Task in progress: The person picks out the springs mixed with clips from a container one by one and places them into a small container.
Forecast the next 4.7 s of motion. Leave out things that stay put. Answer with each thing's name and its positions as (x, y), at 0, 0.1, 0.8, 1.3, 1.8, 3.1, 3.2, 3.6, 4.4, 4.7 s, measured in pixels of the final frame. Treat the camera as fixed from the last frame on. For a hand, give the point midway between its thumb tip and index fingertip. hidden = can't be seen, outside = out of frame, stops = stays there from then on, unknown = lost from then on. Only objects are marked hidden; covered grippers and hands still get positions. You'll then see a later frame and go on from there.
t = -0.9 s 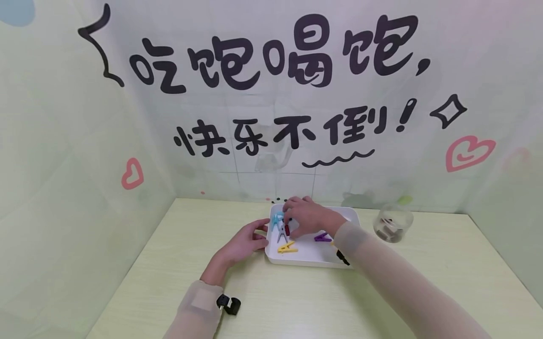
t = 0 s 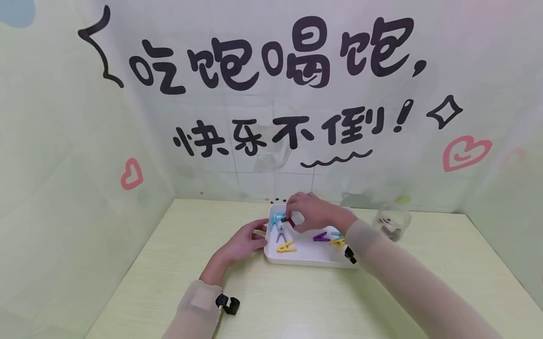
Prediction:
small dark red spring: (291, 222) (293, 221) (320, 217) (347, 212) (381, 208) hidden hidden hidden hidden hidden
right hand: (283, 224) (285, 223) (311, 219) (338, 213) (372, 210) (371, 200) (366, 199) (340, 199) (297, 210) (286, 218)

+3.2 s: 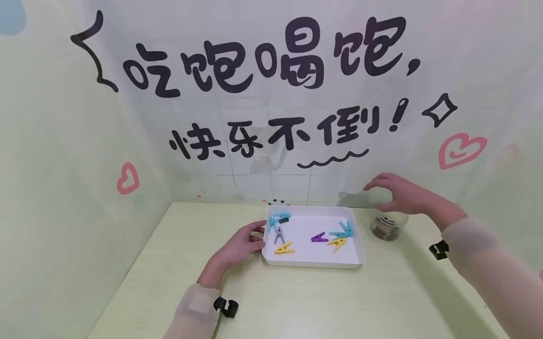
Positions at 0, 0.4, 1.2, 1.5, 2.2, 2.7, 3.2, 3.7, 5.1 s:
small black spring: (283, 220) (283, 220) (283, 220) (283, 220) (284, 220) (287, 227) (299, 214) (310, 211) (375, 205)
right hand: (363, 199) (337, 199) (295, 211) (284, 219) (279, 223) (283, 226) (294, 216) (306, 213) (370, 208)

